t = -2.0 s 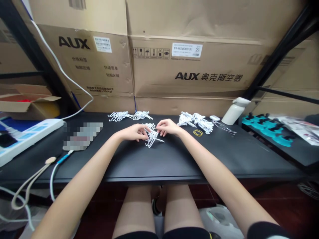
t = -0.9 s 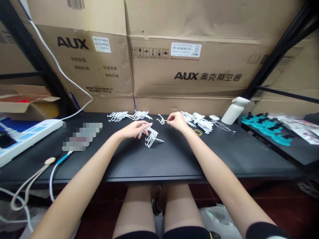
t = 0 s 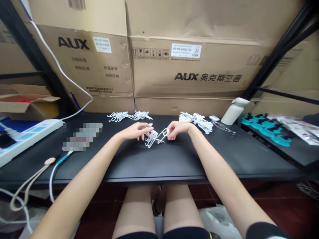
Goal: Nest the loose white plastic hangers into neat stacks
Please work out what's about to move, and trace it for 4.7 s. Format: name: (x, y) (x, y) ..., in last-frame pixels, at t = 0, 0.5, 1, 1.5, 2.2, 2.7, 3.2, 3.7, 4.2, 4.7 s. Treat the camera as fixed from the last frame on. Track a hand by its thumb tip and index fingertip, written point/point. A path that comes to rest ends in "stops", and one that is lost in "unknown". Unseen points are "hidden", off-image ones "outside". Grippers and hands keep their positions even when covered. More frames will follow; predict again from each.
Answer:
stack of white plastic hangers: (152, 137) (151, 139) (151, 139) (151, 138) (150, 136) (150, 136) (149, 133) (134, 116) (139, 120) (144, 125)
white plastic hanger: (162, 135) (156, 139) (154, 139) hidden hidden hidden hidden hidden hidden hidden
white plastic hanger: hidden hidden hidden hidden hidden hidden hidden (150, 128) (162, 123) (152, 124)
left hand: (153, 130)/(153, 131) (154, 131)/(154, 132) (154, 132)/(154, 133) (154, 137)/(154, 132) (152, 146)/(154, 138) (153, 146)/(156, 140) (154, 138)/(154, 134) (139, 113)/(138, 113) (145, 118)/(144, 118) (150, 127)/(149, 126)
right hand: (170, 140)/(168, 138) (164, 144)/(163, 142) (162, 145)/(162, 142) (160, 143)/(160, 141) (159, 144)/(156, 142) (157, 143)/(156, 142) (155, 136)/(154, 136) (155, 130)/(155, 131) (169, 124)/(166, 125) (159, 125)/(157, 127)

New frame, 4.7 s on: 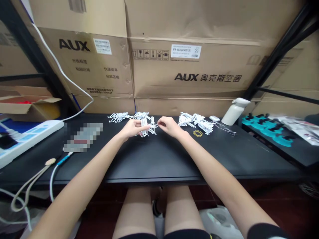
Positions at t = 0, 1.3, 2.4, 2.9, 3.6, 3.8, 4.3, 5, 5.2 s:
stack of white plastic hangers: (144, 125) (145, 126) (150, 133) (150, 133) (145, 127) (135, 119) (140, 125) stops
left hand: (151, 127)/(149, 126) (151, 125)/(150, 129) (154, 136)/(155, 134) (157, 135)/(155, 138) (153, 123)/(153, 126) (140, 113)/(143, 116) (147, 123)/(145, 126) (148, 122)/(148, 125) (149, 123)/(148, 125)
right hand: (160, 125)/(158, 127) (155, 125)/(156, 124) (153, 136)/(152, 142) (152, 135)/(151, 141) (151, 126)/(150, 129) (158, 123)/(156, 124) (158, 131)/(156, 132) (158, 132)/(158, 134) (163, 132)/(163, 134)

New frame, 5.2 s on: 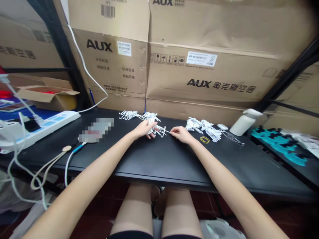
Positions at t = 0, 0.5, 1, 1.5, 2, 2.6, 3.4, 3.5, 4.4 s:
stack of white plastic hangers: (151, 125) (152, 127) (156, 129) (158, 132) (159, 132) (157, 128) (150, 123) (150, 124) (153, 125)
white plastic hanger: hidden hidden hidden hidden hidden hidden (158, 131) (157, 131) (170, 126)
left hand: (158, 123)/(157, 125) (161, 124)/(159, 127) (163, 125)/(164, 129) (166, 130)/(165, 136) (168, 131)/(165, 140) (164, 126)/(160, 132) (156, 120)/(155, 123) (157, 121)/(156, 124) (160, 123)/(158, 127)
right hand: (170, 134)/(170, 136) (173, 130)/(173, 131) (168, 131)/(166, 132) (165, 133)/(163, 134) (162, 135)/(161, 138) (164, 130)/(162, 132) (166, 134)/(166, 134) (164, 134)/(164, 134) (175, 128)/(174, 129)

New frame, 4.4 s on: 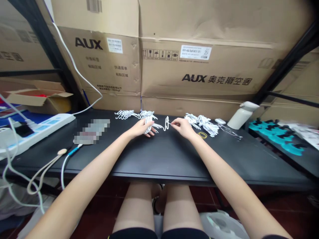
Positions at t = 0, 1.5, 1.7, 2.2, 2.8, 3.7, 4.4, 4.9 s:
stack of white plastic hangers: (149, 124) (143, 120) (142, 120) (143, 121) (145, 122) (151, 125) (151, 125) (149, 122)
white plastic hanger: hidden (150, 128) (150, 128) (157, 129) (160, 130) (160, 130) (172, 127) (167, 119)
left hand: (156, 122)/(154, 125) (147, 114)/(149, 118) (146, 113)/(148, 118) (147, 115)/(149, 118) (149, 115)/(151, 119) (157, 122)/(158, 126) (157, 122)/(156, 125) (156, 121)/(155, 123)
right hand: (172, 125)/(171, 126) (158, 135)/(155, 129) (156, 137)/(154, 131) (166, 135)/(165, 134) (168, 132)/(166, 132) (166, 133)/(165, 134) (179, 129)/(176, 129) (173, 121)/(171, 121)

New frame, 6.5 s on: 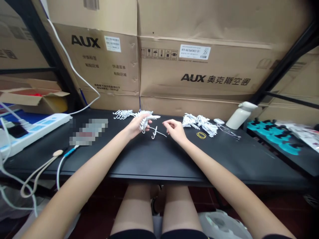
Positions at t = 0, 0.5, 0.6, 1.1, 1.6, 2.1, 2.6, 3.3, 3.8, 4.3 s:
stack of white plastic hangers: (145, 121) (145, 122) (145, 122) (150, 127) (152, 128) (152, 129) (153, 131) stops
white plastic hanger: (156, 132) (165, 129) (165, 125) (158, 126) hidden hidden hidden hidden hidden hidden
left hand: (149, 114)/(151, 117) (152, 117)/(152, 119) (154, 119)/(153, 121) (159, 126)/(159, 127) (159, 124)/(160, 127) (160, 128)/(160, 129) (161, 132)/(158, 131) (162, 134)/(160, 130) (162, 135)/(159, 129) (160, 134)/(158, 131)
right hand: (164, 123)/(162, 126) (170, 130)/(168, 131) (170, 127)/(169, 128) (162, 128)/(162, 130) (163, 129)/(162, 130) (159, 130)/(159, 132) (157, 137)/(159, 136) (158, 135)/(159, 135) stops

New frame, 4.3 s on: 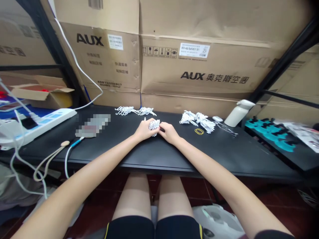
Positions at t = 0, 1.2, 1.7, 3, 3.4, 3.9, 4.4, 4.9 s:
stack of white plastic hangers: (154, 127) (139, 120) (142, 123) (146, 123) (148, 125) (150, 126) stops
white plastic hanger: hidden (149, 122) (152, 124) (156, 125) (155, 125) hidden hidden hidden
left hand: (159, 129)/(157, 126) (144, 116)/(144, 117) (150, 120)/(149, 121) (154, 122)/(151, 125) (156, 124)/(154, 128) (158, 126)/(155, 129) (159, 125)/(156, 127) (158, 129)/(155, 129)

